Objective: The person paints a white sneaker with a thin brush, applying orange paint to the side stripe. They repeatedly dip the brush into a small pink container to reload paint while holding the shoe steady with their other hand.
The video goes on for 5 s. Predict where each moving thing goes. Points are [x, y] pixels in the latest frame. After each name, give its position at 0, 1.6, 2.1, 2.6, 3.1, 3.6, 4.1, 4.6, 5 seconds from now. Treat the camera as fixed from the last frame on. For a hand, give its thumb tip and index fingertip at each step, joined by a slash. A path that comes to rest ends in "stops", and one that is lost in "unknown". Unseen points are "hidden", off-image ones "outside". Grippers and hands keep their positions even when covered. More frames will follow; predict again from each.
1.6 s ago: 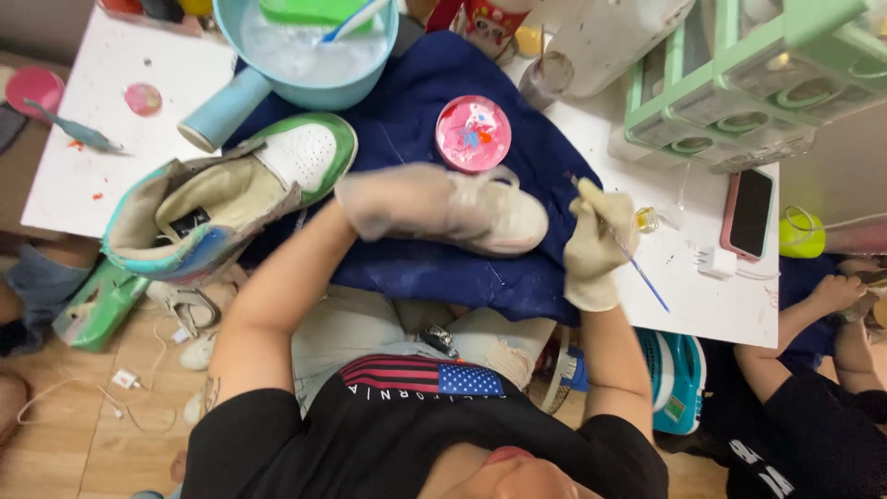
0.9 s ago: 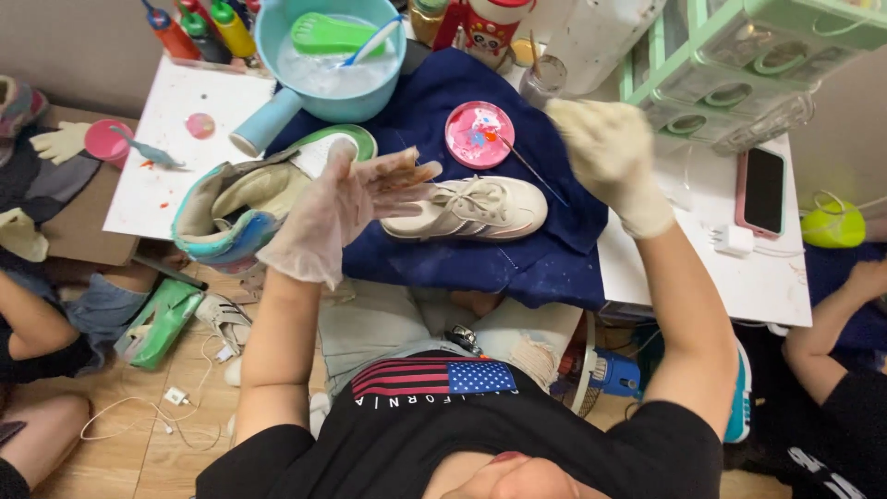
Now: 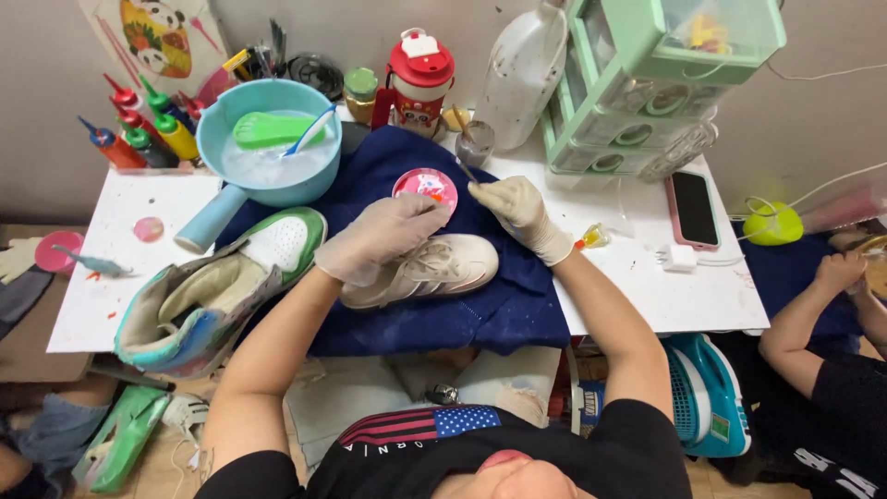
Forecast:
thin blue paintbrush: [471, 177] [451, 203] [446, 200] [448, 207] [438, 209] [506, 178] [495, 185] [487, 187] [485, 189]
left hand: [454, 216]/[448, 216] [443, 194]/[445, 212] [442, 194]/[445, 213] [441, 194]/[443, 207] [409, 258]/[399, 263] [446, 306]/[414, 300] [442, 280]/[421, 281] [445, 269]/[428, 274] [427, 271]/[412, 279]

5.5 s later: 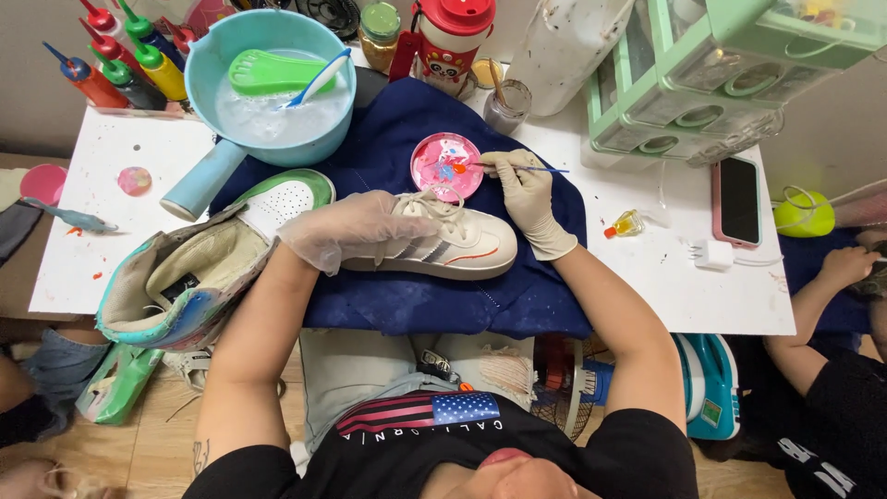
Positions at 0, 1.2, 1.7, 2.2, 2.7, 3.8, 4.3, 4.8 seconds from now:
thin blue paintbrush: [516, 168] [560, 299] [555, 293] [556, 293] [559, 291] [560, 293] stops
left hand: [440, 244]/[416, 251] [409, 272]/[392, 264] [416, 277]/[394, 267] stops
right hand: [493, 155]/[481, 160] [536, 293]/[512, 289] [529, 287]/[508, 287] [529, 287]/[508, 289] [533, 285]/[513, 287] [536, 287]/[517, 286] [534, 291]/[513, 288] [527, 290]/[507, 288]

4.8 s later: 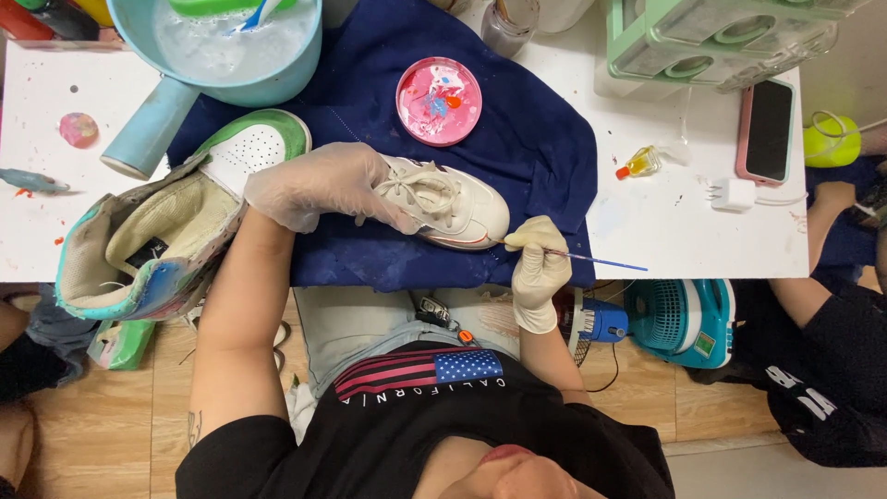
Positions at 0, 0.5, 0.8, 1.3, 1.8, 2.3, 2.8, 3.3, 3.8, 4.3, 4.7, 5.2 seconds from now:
thin blue paintbrush: [568, 255] [563, 260] [568, 254] [571, 253] [568, 250] [570, 259] [567, 258] [564, 262] [565, 266] [589, 242] [541, 105] [519, 101]
left hand: [412, 233]/[384, 220] [412, 232]/[382, 219] [411, 236]/[382, 223] [410, 234]/[383, 221] [411, 235]/[384, 222] [411, 234]/[381, 222] [408, 232]/[384, 221] [409, 233]/[388, 219] [408, 233]/[388, 219] [406, 233]/[386, 220] [428, 227]/[399, 221] [425, 218]/[403, 211]
right hand: [535, 246]/[513, 242] [530, 250]/[506, 246] [536, 245]/[513, 240] [541, 242]/[519, 242] [539, 239]/[517, 240] [540, 245]/[518, 241] [535, 244]/[513, 239] [531, 247]/[507, 242] [532, 249]/[508, 241] [563, 217]/[530, 219] [496, 101]/[494, 103] [479, 94]/[474, 95]

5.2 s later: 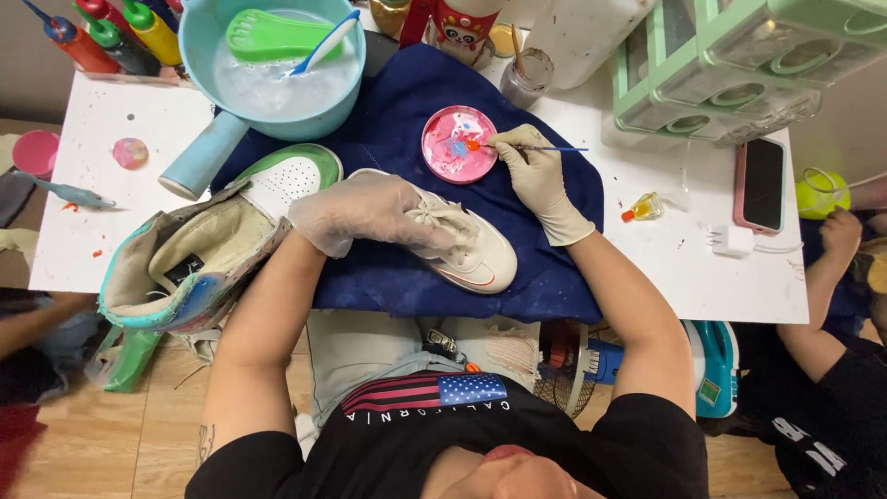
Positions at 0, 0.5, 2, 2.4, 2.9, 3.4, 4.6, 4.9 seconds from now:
thin blue paintbrush: [531, 147] [535, 144] [558, 137] [571, 238] [544, 271] stops
left hand: [443, 247]/[422, 240] [433, 241]/[415, 229] [453, 232]/[440, 221] stops
right hand: [495, 140]/[490, 140] [499, 137]/[491, 140] [530, 133]/[513, 142] [528, 229]/[505, 233] [495, 270]/[481, 269] stops

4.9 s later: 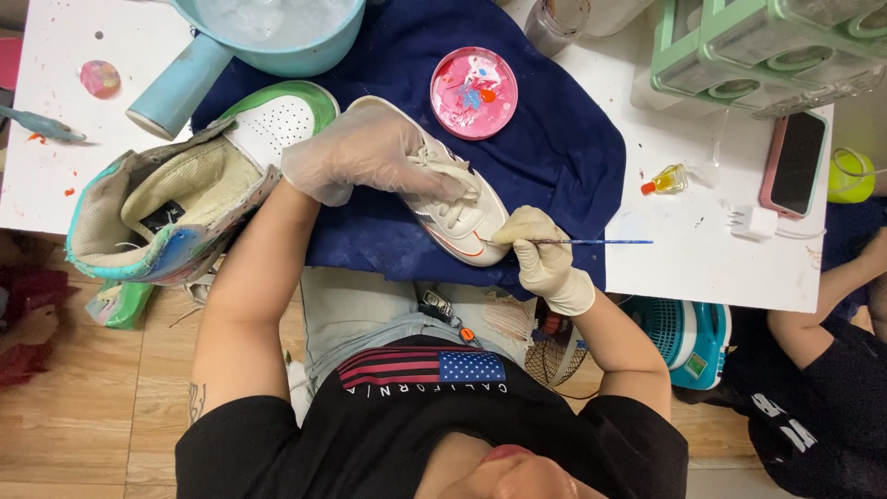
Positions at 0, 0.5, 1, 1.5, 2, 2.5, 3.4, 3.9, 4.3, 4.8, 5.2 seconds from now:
thin blue paintbrush: [567, 241] [564, 242] [570, 247] [568, 251] [569, 251] [565, 258] [565, 79] [549, 89] [546, 88] [609, 213] [572, 258]
right hand: [513, 237]/[498, 236] [513, 238]/[499, 239] [517, 241]/[505, 242] [515, 245]/[502, 244] [516, 246]/[499, 245] [514, 253]/[496, 253] [529, 79]/[515, 90] [517, 85]/[509, 92] [516, 83]/[510, 92] [562, 193]/[528, 202] [529, 244]/[502, 242]

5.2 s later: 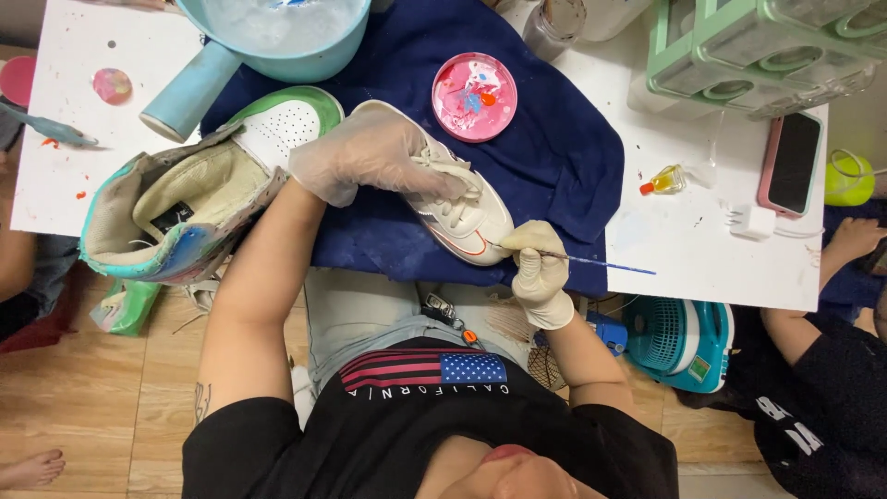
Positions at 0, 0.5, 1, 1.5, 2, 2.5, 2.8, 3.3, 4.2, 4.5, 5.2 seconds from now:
thin blue paintbrush: [571, 258] [573, 254] [570, 251] [579, 251] [565, 246] [565, 245] [564, 246] [569, 246] [567, 258] [563, 269] [563, 275]
left hand: [460, 191]/[441, 180] [460, 192]/[441, 182] [461, 194]/[442, 184] [461, 195]/[443, 185] [460, 196]/[441, 186] [462, 196]/[442, 188] [462, 197]/[441, 187] [469, 196]/[449, 185] [456, 203]/[442, 187] [458, 204]/[443, 188] [470, 195]/[397, 173]
right hand: [529, 244]/[503, 243] [527, 243]/[503, 245] [525, 242]/[504, 244] [531, 240]/[510, 242] [518, 235]/[503, 239] [519, 235]/[505, 240] [517, 235]/[503, 239] [520, 236]/[506, 241] [518, 247]/[504, 252] [512, 251]/[497, 255] [515, 259]/[499, 256]

